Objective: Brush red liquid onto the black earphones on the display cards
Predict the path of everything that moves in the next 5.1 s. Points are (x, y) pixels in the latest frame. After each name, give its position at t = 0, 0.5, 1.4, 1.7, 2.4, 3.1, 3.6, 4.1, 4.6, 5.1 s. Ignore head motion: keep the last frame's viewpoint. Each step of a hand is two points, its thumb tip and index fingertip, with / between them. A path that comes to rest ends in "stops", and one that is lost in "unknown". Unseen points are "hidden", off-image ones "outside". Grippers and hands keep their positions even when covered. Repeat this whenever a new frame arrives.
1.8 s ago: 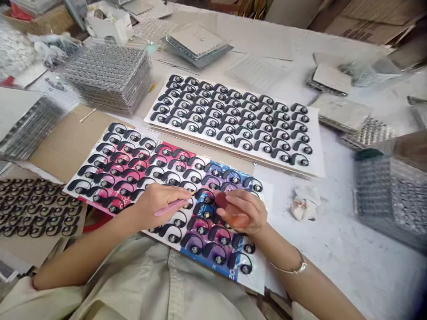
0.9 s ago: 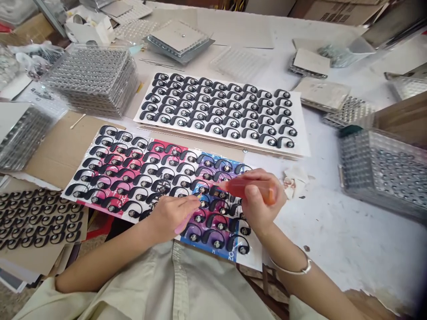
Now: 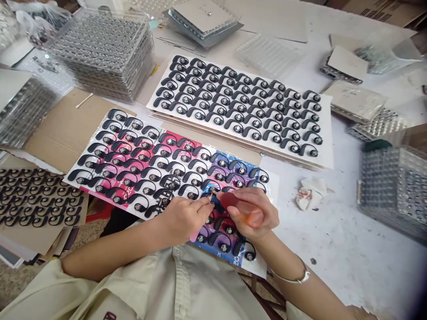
red liquid squeeze bottle: (239, 208) (235, 214) (236, 213) (245, 215) (239, 213) (240, 214) (242, 215) stops
thin pink brush: (199, 224) (199, 223) (199, 224) (199, 223) (198, 223) (198, 224) (197, 222) (197, 219) (196, 212) (195, 210)
right hand: (226, 206)/(236, 196) (221, 212)/(230, 200) (222, 211)/(232, 199) (231, 213)/(243, 200) (225, 211)/(235, 200) (227, 211)/(236, 201) (230, 213)/(239, 203) stops

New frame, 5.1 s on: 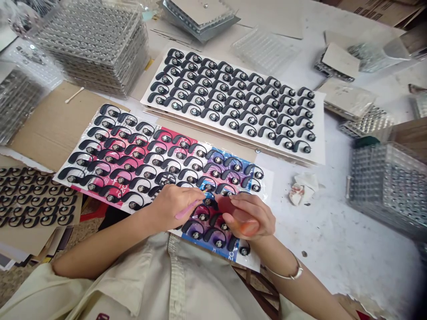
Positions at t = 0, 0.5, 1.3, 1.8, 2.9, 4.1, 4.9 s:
red liquid squeeze bottle: (237, 214) (236, 213) (231, 214) (227, 216) (267, 192) (233, 219) (233, 221)
thin pink brush: (190, 207) (189, 206) (177, 198) (174, 198) (189, 238) (195, 242) (195, 242)
left hand: (199, 200)/(206, 200) (199, 199)/(206, 201) (190, 193)/(196, 191) (187, 194)/(192, 191) (193, 224)/(206, 221) (198, 228)/(205, 221) (197, 228)/(205, 220)
right hand: (224, 212)/(232, 201) (222, 212)/(231, 201) (219, 215)/(228, 202) (212, 218)/(221, 206) (271, 188)/(264, 182) (221, 217)/(227, 208) (220, 217)/(227, 208)

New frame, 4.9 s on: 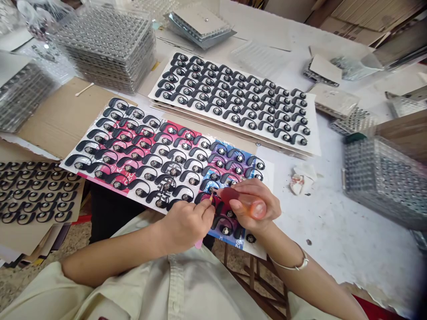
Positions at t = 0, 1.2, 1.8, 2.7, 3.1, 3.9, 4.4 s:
red liquid squeeze bottle: (242, 202) (245, 199) (250, 201) (247, 203) stops
thin pink brush: (203, 228) (203, 227) (202, 225) (201, 225) (200, 225) (198, 222) (195, 220)
right hand: (228, 200)/(235, 190) (231, 194)/(239, 188) (238, 198)/(244, 190) stops

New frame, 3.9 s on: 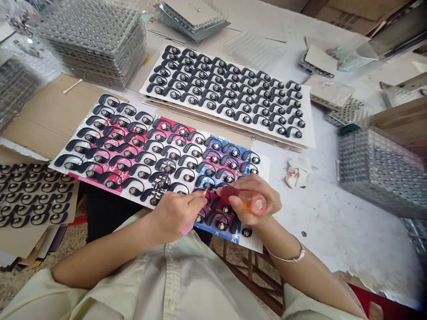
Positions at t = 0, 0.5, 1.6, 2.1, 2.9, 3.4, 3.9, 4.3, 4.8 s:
red liquid squeeze bottle: (242, 198) (242, 198) (239, 203) (236, 202) (241, 200) (329, 169) (259, 209) (241, 215) (232, 211)
thin pink brush: (193, 219) (190, 217) (184, 196) (156, 204) (157, 203) (173, 220) (185, 235) stops
left hand: (197, 206)/(206, 201) (197, 207)/(208, 202) (196, 193)/(202, 193) (172, 192)/(174, 189) (173, 191)/(174, 187) (186, 206)/(195, 203) (195, 220)/(202, 219) stops
right hand: (228, 196)/(234, 189) (230, 195)/(235, 188) (226, 202)/(231, 192) (222, 202)/(230, 192) (227, 199)/(232, 192) (358, 151)/(323, 152) (259, 204)/(253, 195) (232, 211)/(235, 201) (219, 206)/(227, 199)

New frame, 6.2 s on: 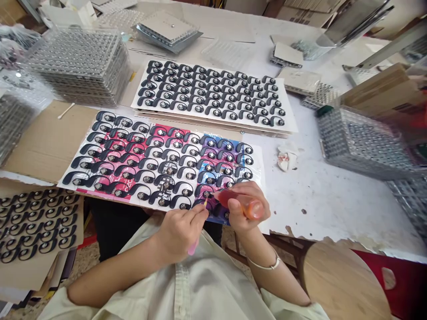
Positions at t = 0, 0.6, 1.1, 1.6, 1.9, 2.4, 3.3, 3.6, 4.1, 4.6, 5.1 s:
thin pink brush: (196, 233) (196, 232) (195, 231) (194, 231) (192, 228) (191, 225) (190, 225) (180, 223) (155, 217) (150, 214) (155, 215)
left hand: (201, 215)/(208, 212) (200, 217)/(208, 212) (197, 217)/(207, 211) (199, 214)/(208, 212) (198, 214)/(208, 212) (199, 214)/(208, 211) (199, 213)/(208, 211) (192, 211)/(200, 206) (172, 201)/(173, 196) (165, 199)/(167, 193) (169, 200)/(170, 195)

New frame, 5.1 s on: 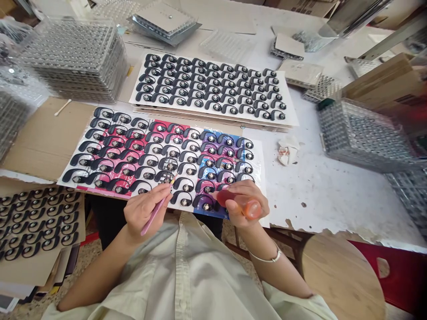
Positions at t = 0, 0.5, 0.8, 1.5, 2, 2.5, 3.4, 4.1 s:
red liquid squeeze bottle: (238, 204) (236, 204) (237, 204) (295, 179) (297, 165) (329, 175) (232, 203) (229, 203)
thin pink brush: (156, 211) (168, 219) (170, 215) (179, 247) (151, 202) (181, 236) (196, 237) (196, 238)
left hand: (170, 196)/(171, 191) (181, 205)/(184, 202) (183, 204)/(185, 200) (189, 233)/(195, 231) (161, 194)/(161, 190) (190, 219)/(196, 217) (199, 217)/(203, 215) (198, 218)/(203, 215)
right hand: (224, 199)/(230, 192) (223, 200)/(228, 192) (224, 200)/(230, 193) (331, 170)/(300, 178) (309, 150)/(300, 158) (363, 168)/(306, 174) (221, 204)/(224, 192) (216, 200)/(221, 193)

